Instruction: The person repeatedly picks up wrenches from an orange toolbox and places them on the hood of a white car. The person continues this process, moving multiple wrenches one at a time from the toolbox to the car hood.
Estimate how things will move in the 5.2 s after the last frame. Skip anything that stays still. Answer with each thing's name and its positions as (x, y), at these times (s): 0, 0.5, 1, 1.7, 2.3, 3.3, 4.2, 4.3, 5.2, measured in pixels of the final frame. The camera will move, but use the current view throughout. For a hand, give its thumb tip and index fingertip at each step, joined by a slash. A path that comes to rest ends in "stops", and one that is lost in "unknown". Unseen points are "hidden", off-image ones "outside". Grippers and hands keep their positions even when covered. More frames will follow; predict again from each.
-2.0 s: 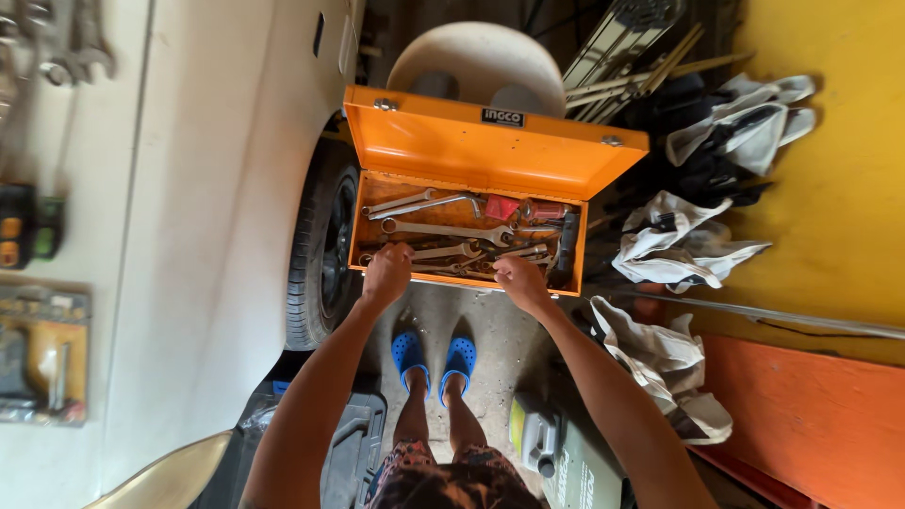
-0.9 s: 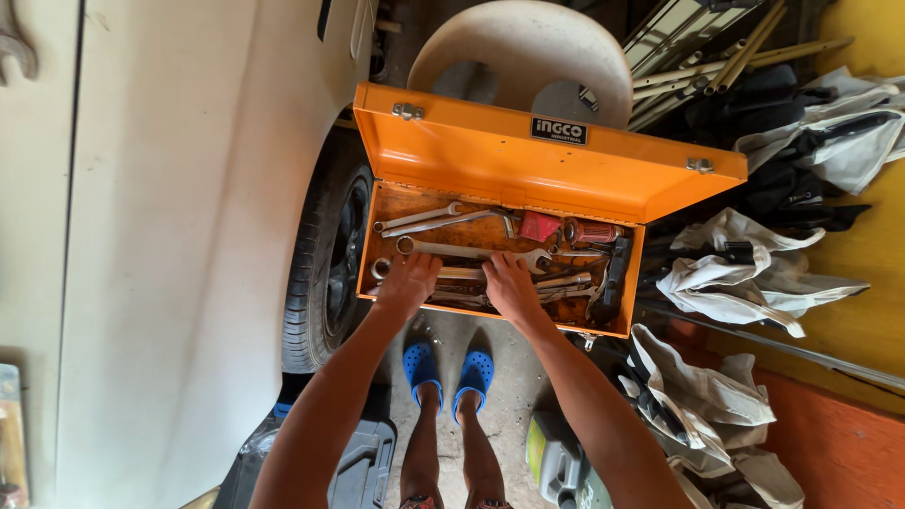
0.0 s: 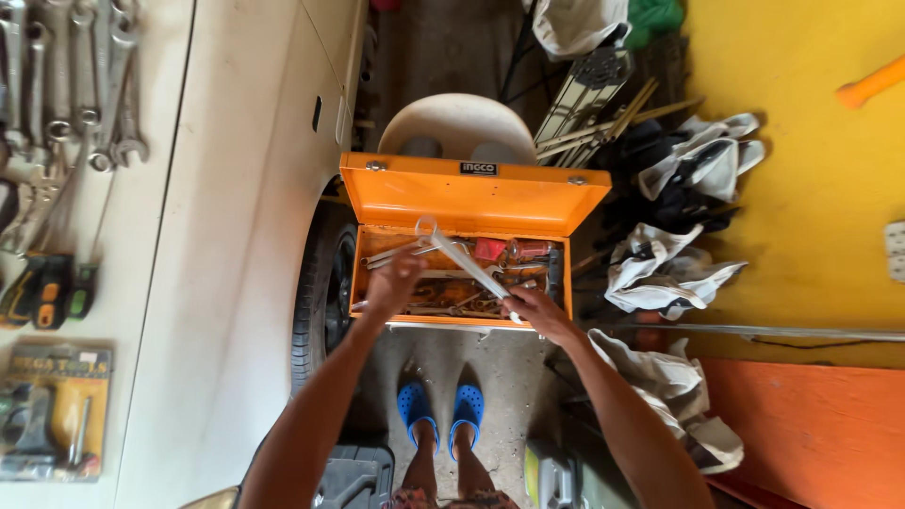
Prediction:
large silver combination wrench: (468, 266) (471, 236) (502, 252) (513, 277) (496, 262) (179, 175) (151, 118) (149, 117) (99, 111)
left hand: (424, 262)/(418, 249) (466, 248)/(471, 257) (481, 267)/(477, 253) (472, 296)/(476, 284) (421, 282)/(425, 276) (212, 237)/(195, 222) (184, 176)/(176, 175) stops
right hand: (504, 302)/(499, 305) (496, 285)/(496, 277) (493, 243)/(482, 246) (520, 245)/(508, 248) (509, 226)/(498, 231) (245, 145)/(243, 157) (219, 121)/(221, 113) (214, 120)/(217, 115) (223, 154)/(205, 137)

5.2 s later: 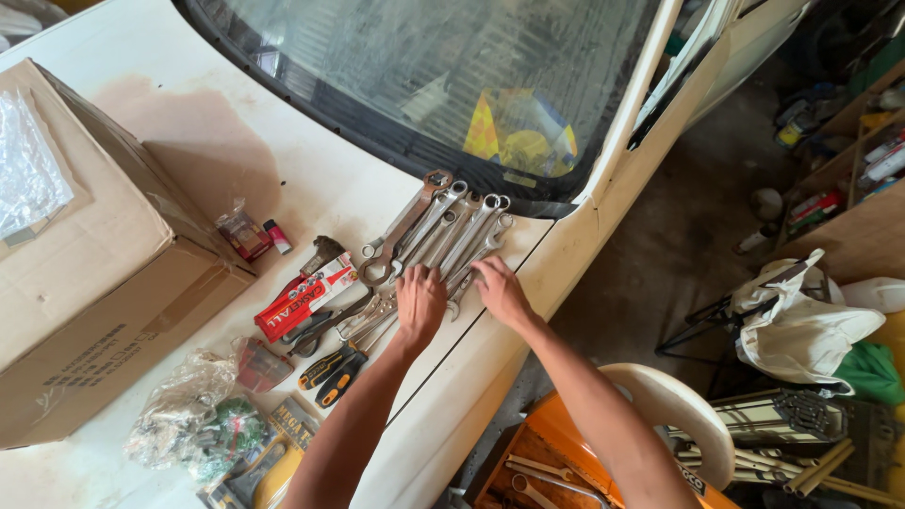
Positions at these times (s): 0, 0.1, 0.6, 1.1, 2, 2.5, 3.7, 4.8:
left hand: (441, 282)/(437, 276) (439, 283)/(437, 277) (439, 294)/(437, 273) (503, 291)/(503, 270) outside/(782, 492) outside/(703, 470) (689, 493)/(694, 470) (517, 445)/(519, 438)
right hand: (477, 282)/(474, 264) (475, 285)/(472, 264) (471, 301)/(470, 273) (512, 308)/(505, 287) outside/(755, 464) outside/(702, 494) outside/(688, 462) (575, 500)/(579, 492)

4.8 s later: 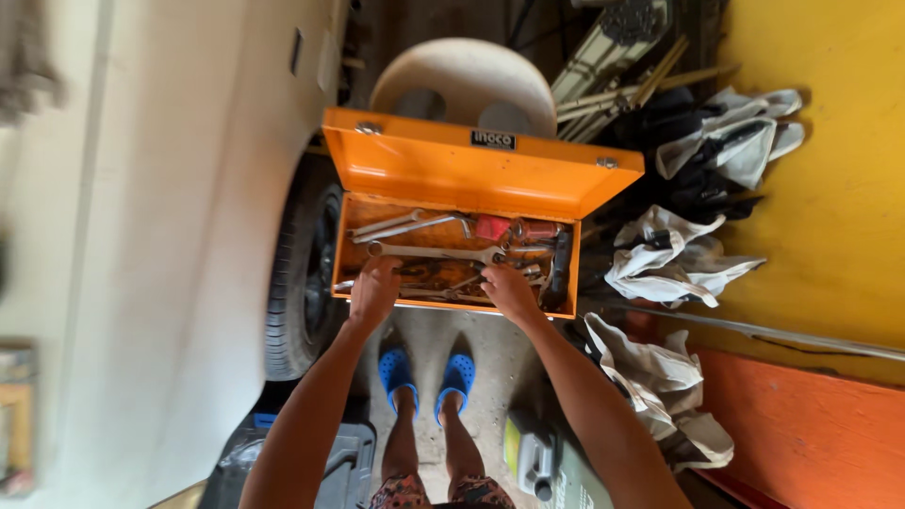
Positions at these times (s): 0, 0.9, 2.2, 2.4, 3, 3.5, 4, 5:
large silver combination wrench: (436, 253) (447, 253) (461, 248) (479, 271) (406, 306) (189, 261) outside outside
left hand: (397, 273)/(398, 265) (416, 265)/(417, 253) (458, 261)/(462, 245) (471, 260)/(473, 258) (407, 269)/(400, 253) (231, 231)/(235, 211) (117, 258)/(66, 221) (66, 166)/(45, 154)
right hand: (482, 285)/(484, 275) (475, 267)/(475, 255) (473, 286)/(468, 287) (478, 293)/(465, 301) (433, 270)/(425, 264) (251, 255)/(242, 222) (134, 142)/(142, 131) (122, 102)/(119, 67)

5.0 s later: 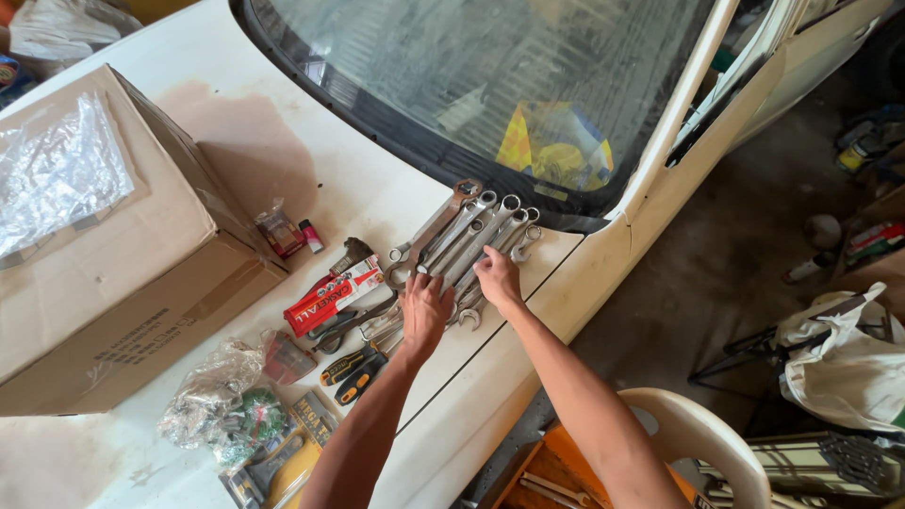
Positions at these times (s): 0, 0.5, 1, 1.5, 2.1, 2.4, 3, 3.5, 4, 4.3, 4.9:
left hand: (451, 289)/(443, 277) (454, 287)/(442, 278) (457, 298)/(455, 286) (461, 320)/(458, 310) (463, 319)/(455, 306) (463, 322)/(453, 305) (468, 308)/(459, 290) (520, 317)/(514, 292) (643, 452)/(640, 405) outside/(666, 464) outside/(640, 471)
right hand: (476, 264)/(485, 248) (479, 276)/(484, 256) (488, 291)/(490, 275) (494, 295)/(508, 276) (485, 297)/(494, 279) (485, 302)/(494, 281) (489, 312)/(497, 289) (557, 349)/(580, 321) outside/(758, 501) outside outside

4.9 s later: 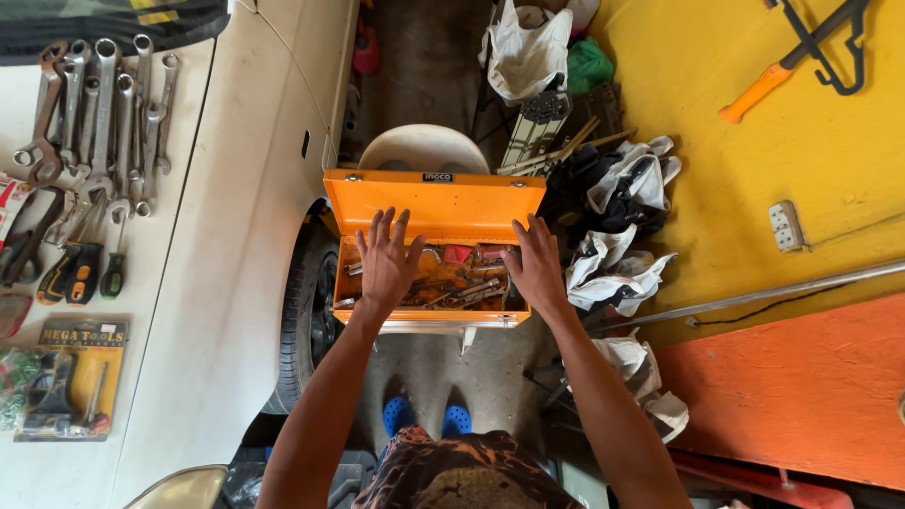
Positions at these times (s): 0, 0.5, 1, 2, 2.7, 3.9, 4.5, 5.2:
small slim metal wrench: hidden hidden hidden (412, 307) (410, 307) (317, 246) (191, 221) (191, 200)
left hand: (420, 241)/(405, 214) (412, 239)/(402, 217) (376, 262)/(378, 252) (388, 307)/(387, 304) (393, 311)/(391, 310) (306, 242)/(325, 245) (195, 230)/(206, 228) (165, 200)/(168, 202)
right hand: (503, 252)/(516, 222) (490, 260)/(501, 233) (469, 276)/(470, 262) (442, 311)/(442, 308) (441, 305)/(443, 297) (359, 254)/(359, 253) (228, 251)/(225, 246) (196, 178)/(200, 176)

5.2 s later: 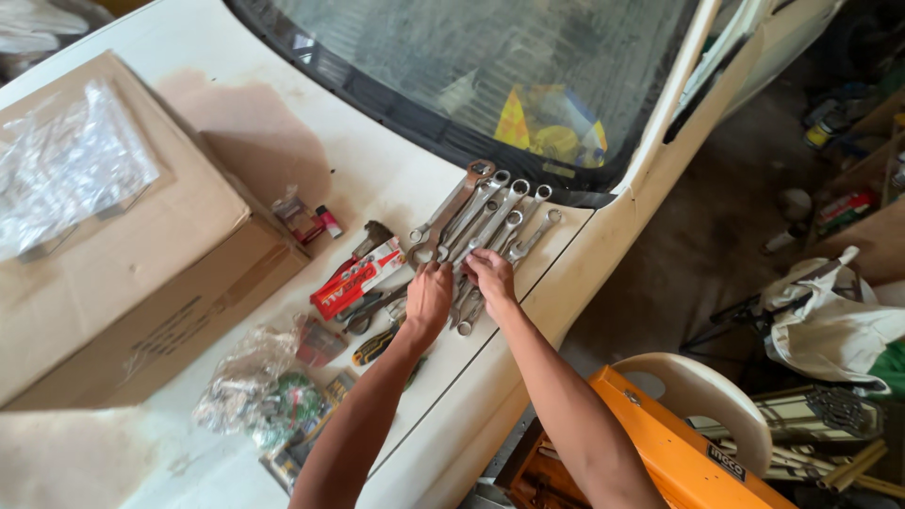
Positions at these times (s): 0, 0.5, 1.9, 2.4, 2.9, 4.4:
left hand: (448, 273)/(447, 275) (450, 261)/(452, 256) (716, 425)/(704, 379) (750, 465)/(732, 421) (773, 505)/(753, 462) (523, 450)/(519, 445)
right hand: (470, 258)/(470, 255) (473, 250)/(473, 242) (718, 401)/(696, 363) (762, 491)/(735, 445) (765, 493)/(747, 454) (559, 482)/(562, 476)

